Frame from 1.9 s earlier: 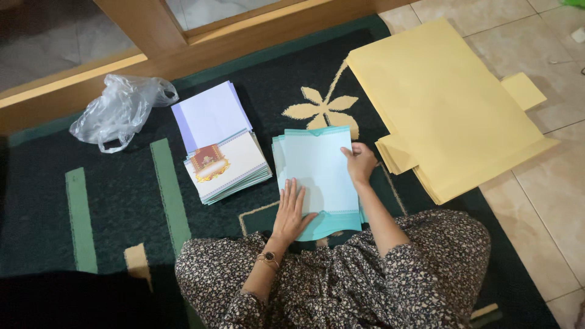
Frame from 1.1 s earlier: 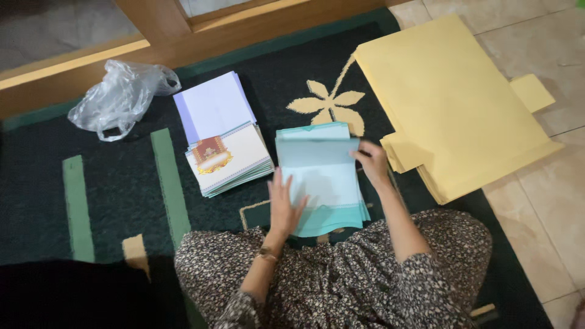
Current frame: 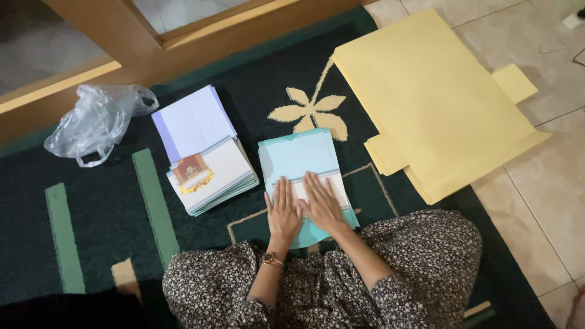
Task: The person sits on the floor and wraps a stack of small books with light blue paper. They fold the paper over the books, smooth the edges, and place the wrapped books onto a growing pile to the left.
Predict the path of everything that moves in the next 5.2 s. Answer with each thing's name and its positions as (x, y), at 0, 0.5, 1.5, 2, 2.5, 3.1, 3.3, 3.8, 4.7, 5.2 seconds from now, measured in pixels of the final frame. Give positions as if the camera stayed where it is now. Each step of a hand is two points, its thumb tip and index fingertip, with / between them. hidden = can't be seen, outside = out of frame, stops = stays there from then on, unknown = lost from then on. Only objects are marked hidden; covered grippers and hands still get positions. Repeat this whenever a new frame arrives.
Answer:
left hand: (301, 203)/(289, 180) (302, 201)/(277, 183) (301, 200)/(276, 182) (302, 201)/(278, 184) (325, 225)/(328, 208) (327, 234)/(321, 212) (323, 236)/(314, 211) (323, 236)/(309, 211) (287, 229)/(288, 218) (284, 230)/(287, 223)
right hand: (296, 201)/(301, 177) (320, 183)/(336, 166) (356, 207)/(344, 189) (344, 212)/(346, 206) (335, 205)/(345, 196) (314, 238)/(311, 209) (316, 241)/(317, 208) (327, 238)/(337, 204) (343, 218)/(345, 204) (348, 214)/(346, 209)

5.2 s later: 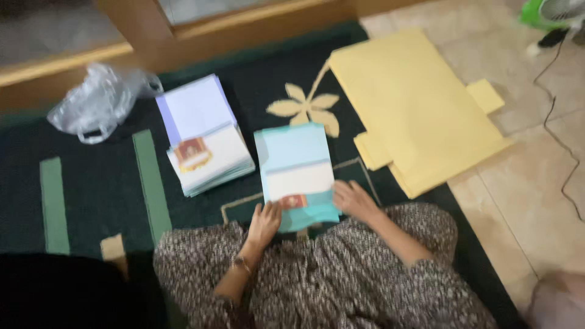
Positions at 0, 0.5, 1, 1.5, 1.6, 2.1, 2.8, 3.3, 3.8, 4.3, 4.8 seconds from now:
light blue folding invitation card: (300, 186) (292, 192) (223, 154) (218, 154) (212, 154) stops
light blue folding invitation card: hidden (289, 166) (289, 166) (289, 166) (289, 166) (295, 174) (300, 175) (297, 177) (298, 174) (298, 184) (300, 184)
left hand: (277, 212)/(280, 206) (250, 182)/(249, 176) (189, 153)/(166, 144) (191, 153)/(160, 144) (196, 151)/(183, 141) (281, 192)/(266, 176) (276, 191)/(266, 174) (267, 196)/(260, 178) (256, 180)/(256, 170) (295, 183)/(287, 160) (296, 190)/(292, 167)
right hand: (337, 202)/(335, 197) (326, 166)/(325, 167) (243, 117)/(244, 117) (253, 137)/(257, 124) (278, 149)/(280, 137) (322, 172)/(327, 163) (306, 220)/(296, 192) (319, 163)/(332, 146) (328, 154)/(326, 141) (336, 204)/(314, 194) (281, 184)/(287, 166)

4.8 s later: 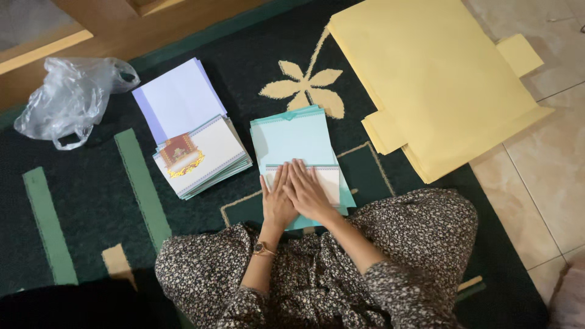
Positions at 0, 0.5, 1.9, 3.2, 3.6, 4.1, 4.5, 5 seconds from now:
light blue folding invitation card: (304, 190) (307, 190) (305, 188) (303, 186) (282, 187) (195, 151) (202, 152) (201, 155)
light blue folding invitation card: hidden hidden hidden hidden (280, 160) (280, 160) (280, 160) (290, 169)
left hand: (300, 191)/(294, 167) (308, 191)/(279, 163) (325, 220)/(316, 195) (288, 215)/(279, 202) (239, 178)/(240, 177) (149, 162)/(139, 151) (172, 161)/(152, 151) (231, 171)/(222, 158)
right hand: (283, 188)/(288, 166) (313, 188)/(332, 167) (319, 198)/(307, 186) (312, 198)/(319, 195) (309, 153)/(310, 147) (218, 116)/(212, 102) (209, 130)/(221, 107) (292, 156)/(332, 127)

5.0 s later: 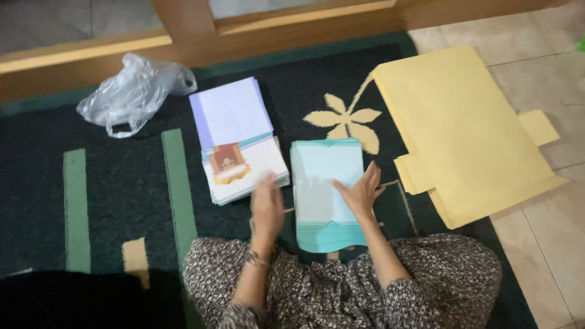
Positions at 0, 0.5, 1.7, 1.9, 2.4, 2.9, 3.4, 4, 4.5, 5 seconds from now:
light blue folding invitation card: (330, 195) (336, 192) (336, 193) (336, 192) (340, 198) (343, 204) (340, 207) (339, 208) (341, 211) (340, 204)
left hand: (277, 187)/(273, 174) (326, 212)/(304, 191) (331, 218)/(304, 189) (331, 218)/(304, 190) (327, 216)/(303, 187) (331, 197)/(328, 174) (329, 208)/(325, 184) (333, 206)/(311, 183) stops
right hand: (330, 183)/(371, 163) (342, 182)/(368, 166) (352, 168)/(365, 161) (347, 172)/(362, 159) (360, 173)/(368, 173) (370, 195)/(370, 195) (321, 200)/(323, 179) (348, 192)/(366, 175) (352, 176)/(360, 175) (385, 217)/(387, 208)

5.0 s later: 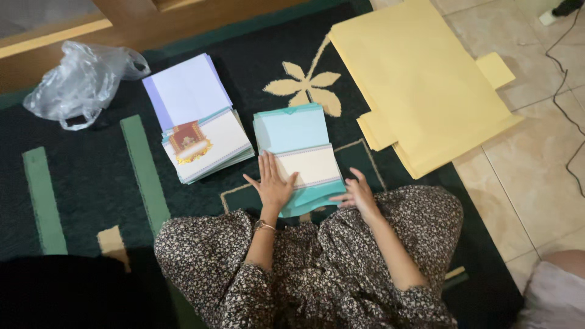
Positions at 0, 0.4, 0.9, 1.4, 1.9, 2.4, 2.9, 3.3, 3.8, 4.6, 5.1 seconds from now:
light blue folding invitation card: (303, 171) (301, 169) (300, 170) (300, 167) (302, 166) (286, 166) (203, 143) (207, 148) (204, 146) stops
light blue folding invitation card: hidden hidden hidden hidden hidden (285, 152) (285, 152) (285, 152) (293, 162) (298, 160) (299, 157)
left hand: (297, 174)/(271, 154) (297, 176)/(272, 153) (324, 204)/(305, 178) (315, 201)/(301, 178) (287, 192)/(291, 176) (265, 166)/(260, 166) (183, 148)/(155, 138) (225, 152)/(201, 138) (228, 152)/(200, 134) (296, 186)/(269, 166) (297, 187)/(270, 164)
right hand: (347, 178)/(352, 170) (326, 183)/(335, 179) (321, 178)/(333, 163) (304, 192)/(304, 169) (312, 187)/(308, 170) (310, 160)/(314, 159) (224, 112)/(226, 118) (228, 120)/(233, 117) (298, 149)/(339, 130) (306, 147)/(331, 131) (319, 114)/(333, 94)

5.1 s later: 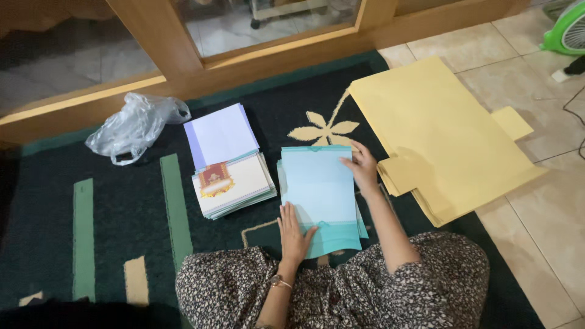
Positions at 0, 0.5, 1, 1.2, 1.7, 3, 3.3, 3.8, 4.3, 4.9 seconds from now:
light blue folding invitation card: (320, 199) (318, 204) (324, 205) (322, 204) (326, 209) (324, 205) (324, 208) (324, 206) (324, 207) (299, 220)
left hand: (317, 228)/(292, 205) (314, 198)/(305, 177) (319, 208)/(312, 187) (313, 210)/(307, 185) (320, 208)/(296, 188) (325, 216)/(329, 200) (342, 240)/(328, 219) (325, 240)/(310, 219) (307, 238)/(305, 220) (267, 201)/(264, 201)
right hand: (340, 160)/(353, 142) (353, 214)/(350, 214) (304, 207)/(309, 183) (309, 205)/(316, 183) (344, 186)/(357, 175) (344, 218)/(347, 213) (329, 222)/(334, 203) (329, 233)/(334, 209) (351, 223)/(342, 216) (331, 187)/(331, 186)

